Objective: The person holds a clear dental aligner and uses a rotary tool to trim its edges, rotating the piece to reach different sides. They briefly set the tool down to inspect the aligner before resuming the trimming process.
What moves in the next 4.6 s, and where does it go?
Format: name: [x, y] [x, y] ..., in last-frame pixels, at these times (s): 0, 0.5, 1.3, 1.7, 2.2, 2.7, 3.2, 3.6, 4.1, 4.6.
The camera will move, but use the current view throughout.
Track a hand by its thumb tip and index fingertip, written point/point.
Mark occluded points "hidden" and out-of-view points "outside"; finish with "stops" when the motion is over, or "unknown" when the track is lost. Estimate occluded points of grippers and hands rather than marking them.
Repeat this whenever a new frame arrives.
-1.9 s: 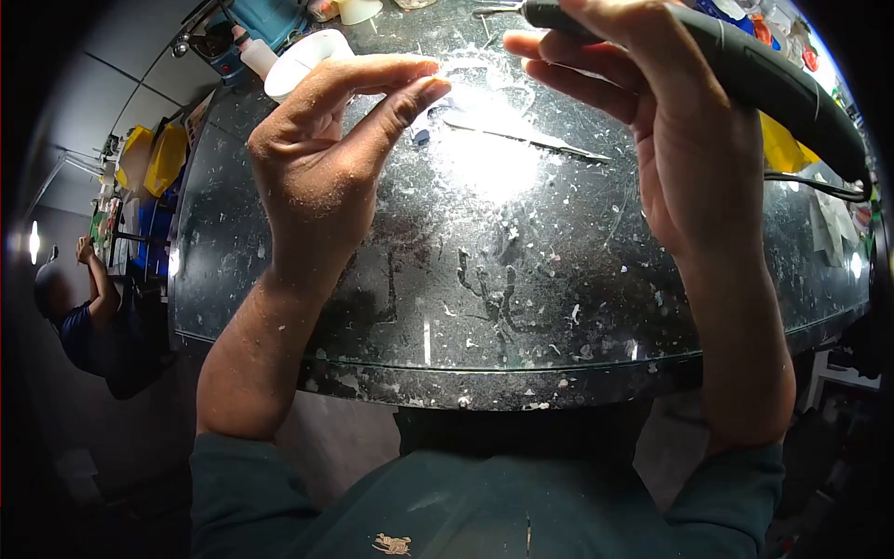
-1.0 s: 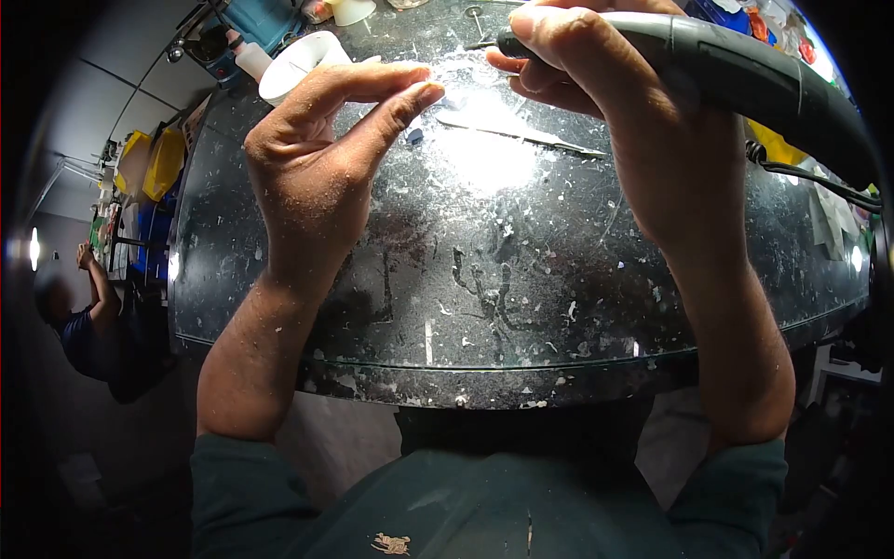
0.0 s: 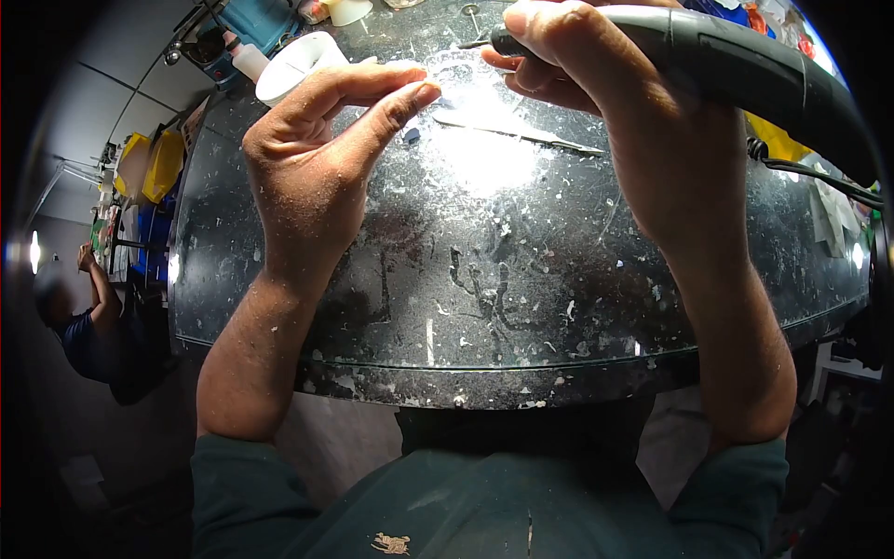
left hand: [420, 106]/[413, 79] [418, 103]/[415, 77] [418, 107]/[414, 79] [417, 107]/[417, 80] [419, 108]/[419, 81] [417, 110]/[419, 82] [418, 110]/[421, 84] [420, 111]/[422, 84] [422, 113]/[424, 86] [425, 116]/[431, 87]

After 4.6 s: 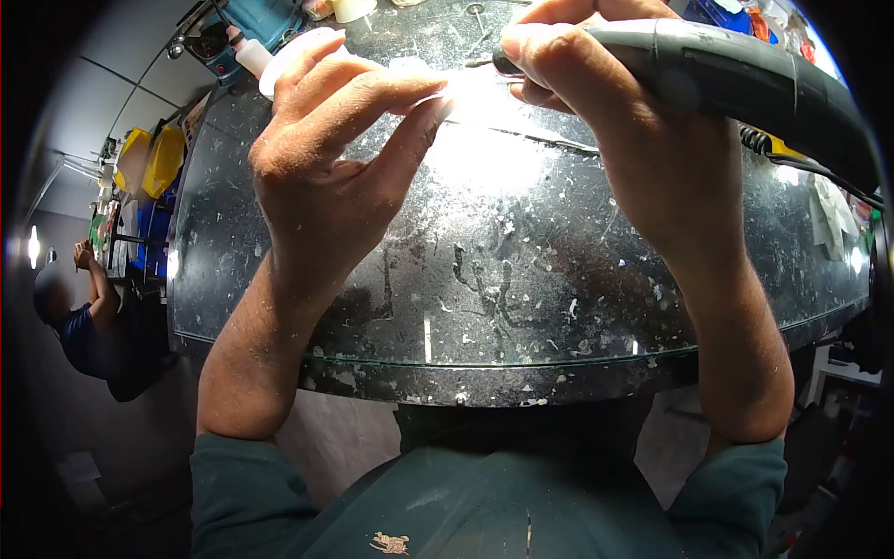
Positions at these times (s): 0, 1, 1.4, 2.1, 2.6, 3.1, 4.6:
clear dental aligner: [472, 84] [457, 82] [479, 99] [451, 73] [452, 68] [453, 69] [443, 84]
dark gray corded rotary tool: hidden [636, 107] [622, 53] [621, 105] [630, 123] [628, 123] [613, 135]
left hand: [431, 113]/[438, 84] [443, 105]/[437, 86] [451, 117]/[433, 91] [408, 87]/[387, 87] [405, 80]/[387, 94] [411, 79]/[389, 104] [413, 115]/[414, 105]

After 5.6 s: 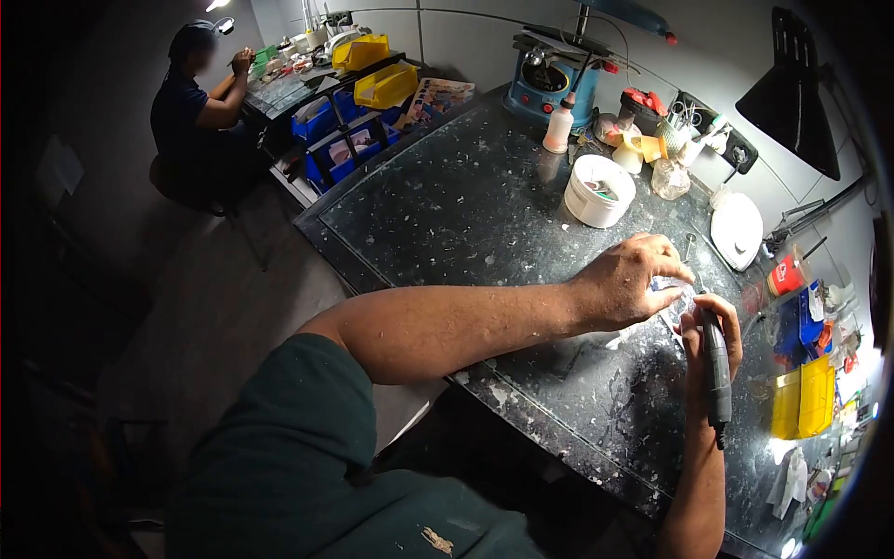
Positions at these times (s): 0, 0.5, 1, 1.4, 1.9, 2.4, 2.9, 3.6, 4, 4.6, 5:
clear dental aligner: [682, 295] [683, 299] [685, 299] [688, 299] [690, 301] [689, 304] stops
left hand: [678, 293]/[683, 277] [678, 293]/[676, 281] [677, 293]/[664, 285] [680, 298]/[646, 297] [681, 303]/[683, 288] [676, 299]/[672, 294] [676, 313]/[671, 303] [672, 315]/[673, 304] [673, 310]/[674, 299] [676, 313]/[667, 302] [679, 314]/[668, 303]

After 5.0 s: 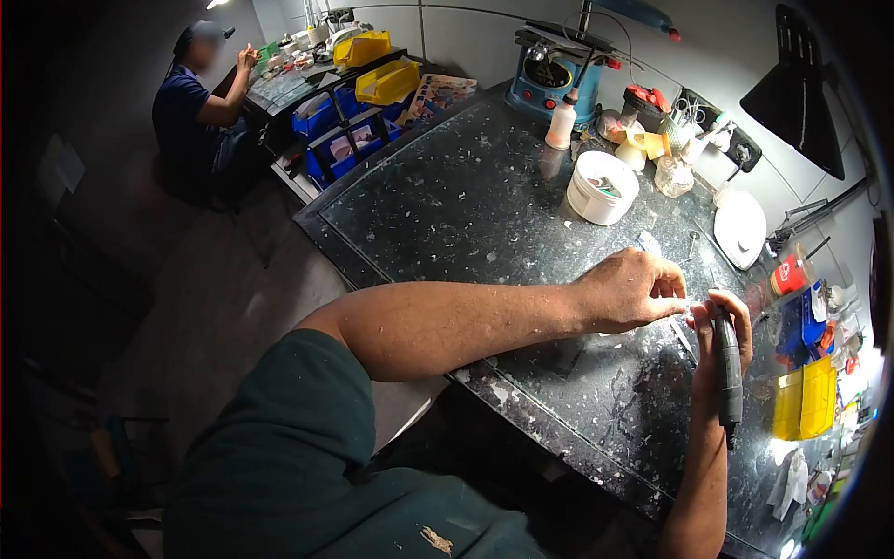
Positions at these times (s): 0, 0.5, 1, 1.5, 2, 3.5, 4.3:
dark gray corded rotary tool: [728, 368] [725, 367] [721, 371] [729, 358] [749, 359] [747, 367] [747, 367]
left hand: [682, 313]/[671, 301] [678, 311]/[678, 299] [680, 316]/[686, 302] [680, 312]/[679, 305] [683, 294]/[682, 296] [678, 301]/[682, 295] [678, 302]/[682, 298]
right hand: [696, 314]/[711, 298] [698, 317]/[712, 297] [699, 320]/[713, 299] [705, 313]/[713, 293] [729, 311]/[726, 296] [722, 322]/[719, 313] [720, 322]/[717, 311]

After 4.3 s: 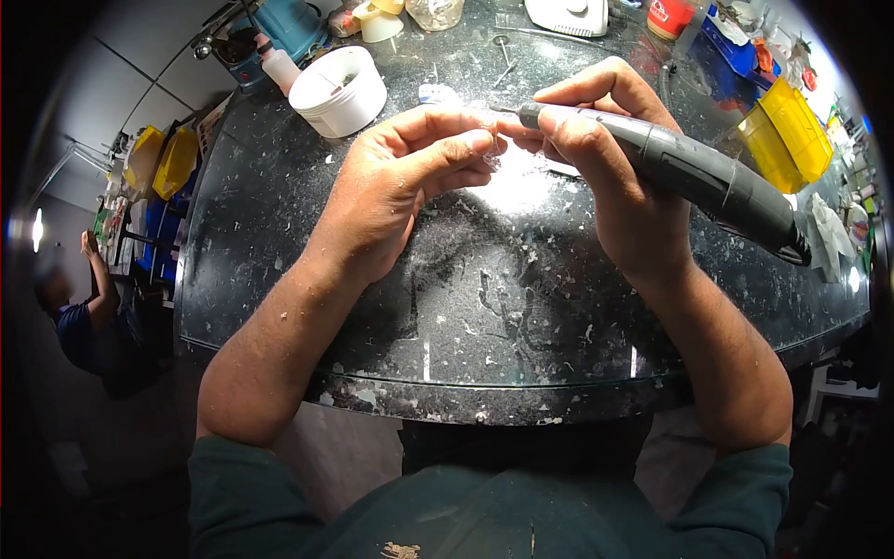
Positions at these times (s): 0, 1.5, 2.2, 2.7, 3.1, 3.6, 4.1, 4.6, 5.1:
clear dental aligner: [490, 137] [489, 128] [491, 134] [491, 133] [493, 135] [507, 121] stops
dark gray corded rotary tool: [668, 158] [672, 145] [666, 162] [665, 165] [664, 161] [662, 123] [672, 117] [693, 120] [695, 126]
left hand: [475, 142]/[491, 128] [481, 150]/[488, 124] [486, 153]/[491, 135] [484, 152]/[489, 134] [484, 153]/[490, 132] [482, 140]/[487, 115] [465, 124]/[469, 105] [464, 127]/[465, 104] [476, 138]/[471, 114]
right hand: [554, 120]/[546, 106] [569, 112]/[552, 104] [539, 134]/[535, 117] [537, 138]/[534, 119] [539, 121]/[536, 97] [550, 108]/[545, 58] [576, 75]/[549, 57] [605, 75]/[582, 83] [612, 71]/[595, 82]

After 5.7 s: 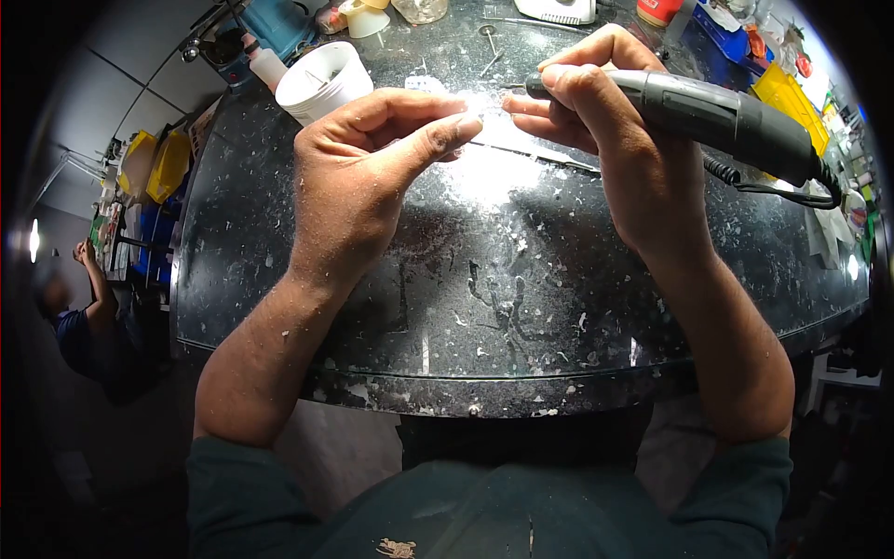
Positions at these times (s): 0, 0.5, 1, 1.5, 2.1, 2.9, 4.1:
right hand: [573, 73]/[564, 81] [575, 71]/[563, 84] [541, 74]/[542, 81] [589, 75]/[577, 86] [572, 70]/[564, 78] stops

